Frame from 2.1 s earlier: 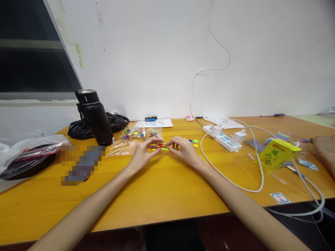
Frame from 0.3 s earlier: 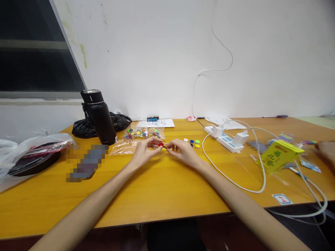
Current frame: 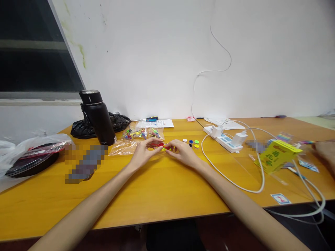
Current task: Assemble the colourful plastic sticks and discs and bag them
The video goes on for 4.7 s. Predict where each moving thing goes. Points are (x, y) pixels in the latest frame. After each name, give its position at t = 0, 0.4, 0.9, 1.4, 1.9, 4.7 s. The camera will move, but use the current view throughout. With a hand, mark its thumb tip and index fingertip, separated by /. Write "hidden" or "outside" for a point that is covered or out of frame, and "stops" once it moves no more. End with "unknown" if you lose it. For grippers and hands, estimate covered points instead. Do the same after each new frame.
red plastic arrow stick with disc: (161, 145) (162, 147) (160, 143) (162, 145) (163, 142) (118, 162)
left hand: (163, 147)/(164, 143) (164, 149)/(166, 146) (163, 144)/(161, 141) (164, 147)/(160, 144) (161, 143)/(160, 142) (119, 157)/(114, 159)
right hand: (168, 150)/(166, 149) (168, 145)/(167, 145) (163, 153)/(163, 154) (160, 156)/(161, 160) (162, 150)/(162, 154) (186, 143)/(183, 141)

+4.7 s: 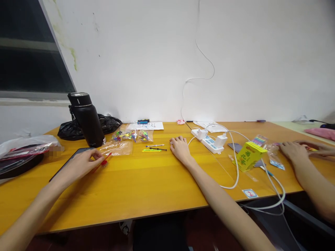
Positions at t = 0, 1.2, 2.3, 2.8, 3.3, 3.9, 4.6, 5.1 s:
white plastic arrow stick: (157, 145) (157, 146) (150, 138) (147, 140) (148, 141) (147, 143) stops
left hand: (106, 158)/(101, 159) (148, 141)/(147, 140) (146, 141)/(146, 139) (147, 141)/(148, 140) (149, 143)/(149, 139) (150, 144)/(149, 141) stops
right hand: (172, 144)/(171, 143) (164, 144)/(163, 144) (158, 141)/(157, 140) (155, 143)/(155, 142) (155, 144)/(156, 144) (154, 148)/(152, 148) (153, 150)/(151, 149) (153, 151)/(150, 149)

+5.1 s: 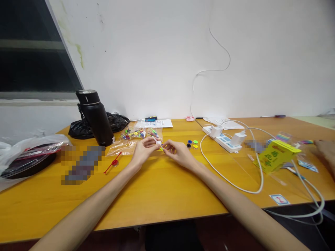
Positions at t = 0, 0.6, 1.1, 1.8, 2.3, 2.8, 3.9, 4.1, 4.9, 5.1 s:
white plastic disc: (159, 143) (159, 142) (165, 147) (163, 151) (132, 155) hidden (122, 163) stops
white plastic arrow stick: (159, 144) (159, 142) (165, 147) (164, 150) (134, 154) (121, 159) (121, 164) stops
blue plastic disc: hidden hidden hidden hidden hidden hidden (185, 136) (167, 146) (163, 152) (163, 153)
left hand: (162, 144)/(160, 141) (162, 144)/(160, 140) (167, 149)/(165, 146) (165, 153)/(166, 152) (136, 157)/(133, 159) (124, 162)/(119, 165) (165, 149)/(165, 149) (166, 153)/(167, 147) (167, 157)/(166, 152) (167, 157)/(167, 152)
right hand: (165, 150)/(162, 149) (164, 149)/(162, 150) (167, 142)/(168, 144) (166, 145)/(167, 148) (166, 144)/(164, 149) (177, 138)/(174, 141) (184, 136)/(183, 135) (170, 146)/(168, 144) (176, 144)/(174, 145) (175, 145)/(175, 146)

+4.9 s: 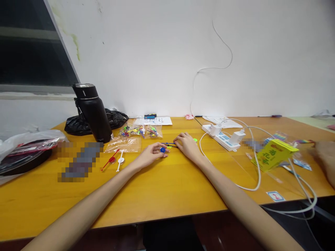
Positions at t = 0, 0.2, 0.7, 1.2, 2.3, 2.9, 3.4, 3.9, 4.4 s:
blue plastic disc: (163, 150) (163, 150) (163, 149) (162, 144) (160, 142) (160, 142) (160, 142) (158, 140) (158, 139)
blue plastic arrow stick: (169, 143) (168, 143) (167, 143) (169, 133) (162, 143) (162, 143) (162, 142) (161, 140) (162, 138)
left hand: (167, 154)/(167, 149) (167, 155)/(167, 149) (167, 155)/(167, 149) (166, 147)/(166, 144) (163, 146)/(165, 140) (164, 146)/(164, 137) (163, 145)/(165, 139) (162, 143)/(164, 138) (162, 142)/(164, 138)
right hand: (175, 141)/(174, 142) (175, 143)/(175, 144) (175, 144)/(174, 144) (173, 140)/(174, 141) (167, 144)/(166, 144) (167, 143)/(167, 143) (167, 142)/(166, 142) (167, 143)/(165, 137) (167, 142)/(165, 138)

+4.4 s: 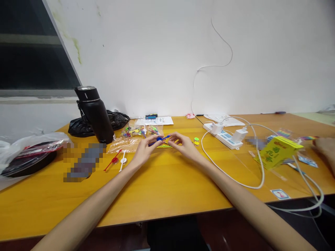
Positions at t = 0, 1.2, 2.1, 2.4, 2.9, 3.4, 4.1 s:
blue plastic disc: (160, 139) (168, 144) (115, 163) (118, 168) (116, 167) stops
blue plastic arrow stick: (163, 138) (169, 143) (116, 162) (119, 167) (116, 166) stops
black plastic disc: hidden hidden (194, 143) (194, 143) (194, 143) (187, 142) (176, 141)
left hand: (163, 142)/(165, 137) (168, 150)/(168, 151) (118, 174)/(115, 176) (117, 176)/(114, 177) (116, 173)/(112, 172) (123, 164)/(120, 163) (168, 149)/(167, 146)
right hand: (169, 141)/(166, 138) (173, 135)/(170, 137) (172, 142)/(168, 141) (172, 142)/(168, 142) (172, 142)/(168, 142) (179, 142)/(176, 141) (174, 144)/(172, 141)

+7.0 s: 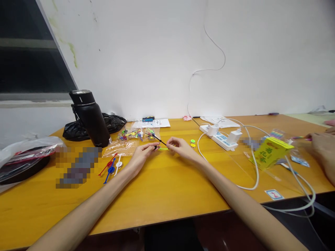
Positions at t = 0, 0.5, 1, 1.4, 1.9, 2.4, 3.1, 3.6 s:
black plastic arrow stick: (160, 140) (156, 145) stops
right hand: (167, 145)/(167, 147) (163, 149)/(164, 151) (163, 150)/(164, 152) (164, 150)/(164, 150) (165, 148)/(164, 149) (165, 150)/(164, 151) stops

